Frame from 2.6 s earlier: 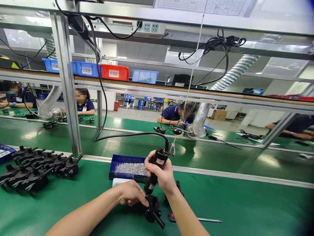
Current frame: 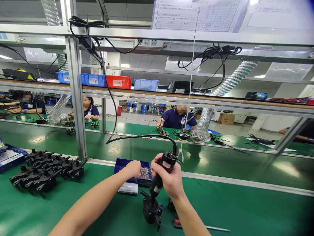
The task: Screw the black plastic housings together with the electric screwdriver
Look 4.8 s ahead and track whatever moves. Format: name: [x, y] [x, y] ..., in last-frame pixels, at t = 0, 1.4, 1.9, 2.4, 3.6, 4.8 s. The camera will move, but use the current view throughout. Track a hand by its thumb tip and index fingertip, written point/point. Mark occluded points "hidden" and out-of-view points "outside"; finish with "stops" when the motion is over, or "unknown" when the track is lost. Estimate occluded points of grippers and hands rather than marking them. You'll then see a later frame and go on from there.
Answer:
black electric screwdriver: [162, 174] [160, 173] [160, 174] [159, 175] [151, 171] [155, 171]
left hand: [166, 169]/[164, 165] [156, 204]/[160, 204] unknown
right hand: [171, 160]/[173, 159] [166, 162]/[170, 160] [166, 162]/[169, 160] [166, 163]/[168, 161] [172, 165]/[162, 156] [181, 159]/[164, 158]

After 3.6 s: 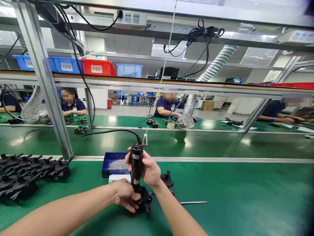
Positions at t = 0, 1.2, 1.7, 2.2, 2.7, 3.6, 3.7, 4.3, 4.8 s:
black electric screwdriver: [136, 167] [140, 166] [141, 165] [142, 165] [140, 169] [137, 170] [138, 169] [152, 163] [150, 163]
black plastic housing: [143, 199] hidden [143, 198] [141, 201] [135, 199] [135, 200] [135, 199] [131, 191] [133, 191]
right hand: [158, 157]/[148, 149] [166, 150]/[150, 151] [154, 157]/[151, 153] [151, 156]/[152, 151] [149, 160]/[152, 159] [143, 160]/[147, 161] [142, 161]/[147, 162] [158, 154]/[161, 152] [154, 158]/[158, 156]

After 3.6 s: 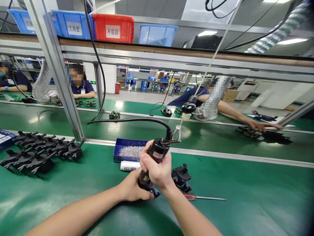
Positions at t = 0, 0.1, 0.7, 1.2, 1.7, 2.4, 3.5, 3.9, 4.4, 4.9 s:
black electric screwdriver: [153, 159] [153, 159] [172, 155] [167, 153] [163, 153] [164, 160] [163, 157] [162, 158] [161, 157] [164, 156]
black plastic housing: [148, 187] [149, 187] [146, 181] [152, 173] [151, 179] [149, 184] [148, 193] [148, 187] [148, 191] [152, 202]
left hand: [171, 195]/[171, 181] [171, 195]/[171, 180] [166, 189]/[165, 161] [167, 189]/[166, 162] [167, 189]/[165, 163] [167, 196]/[167, 162] [174, 214]/[168, 174] [174, 214]/[173, 172] [173, 214]/[171, 176] [170, 210]/[171, 169]
right hand: [160, 150]/[164, 151] [159, 150]/[164, 151] [180, 145]/[183, 143] [172, 148]/[177, 147] [169, 145]/[175, 145] [170, 159]/[173, 154] [170, 148]/[173, 146] [167, 156]/[171, 153] [167, 151]/[173, 151] [173, 145]/[177, 145]

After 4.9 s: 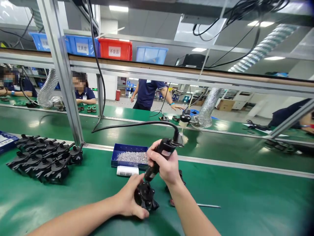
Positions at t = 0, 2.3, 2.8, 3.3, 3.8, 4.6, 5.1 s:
black electric screwdriver: [159, 159] [202, 139] [198, 137] [189, 146] [165, 160] [149, 165] [148, 167]
black plastic housing: [146, 197] [170, 185] stops
black plastic housing: [57, 172] [57, 172] [57, 172] [57, 172] [57, 172] [139, 202] [137, 203]
right hand: [168, 149]/[171, 149] [211, 136]/[212, 140] [203, 137]/[204, 141] [202, 142]/[203, 143] [173, 150]/[175, 151] [156, 156]/[160, 155] [156, 156]/[159, 155]

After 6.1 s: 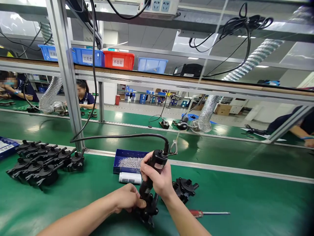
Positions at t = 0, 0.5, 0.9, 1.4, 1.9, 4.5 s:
right hand: [161, 162]/[164, 162] [160, 166]/[161, 162] [182, 169]/[160, 162] [184, 162]/[161, 155] [171, 167]/[162, 156] [162, 163]/[164, 158]

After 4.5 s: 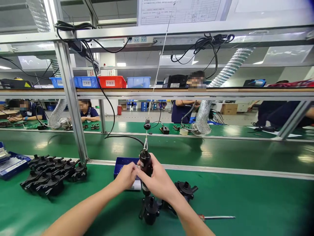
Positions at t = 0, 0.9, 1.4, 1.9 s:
black electric screwdriver: [146, 171] [149, 175] [155, 175] [148, 174]
left hand: [160, 169]/[157, 171] [167, 203]/[161, 202] [171, 211]/[162, 200] [170, 212]/[169, 205]
right hand: [157, 166]/[159, 162] [158, 166]/[161, 162] [162, 165]/[165, 160] [166, 168]/[158, 159]

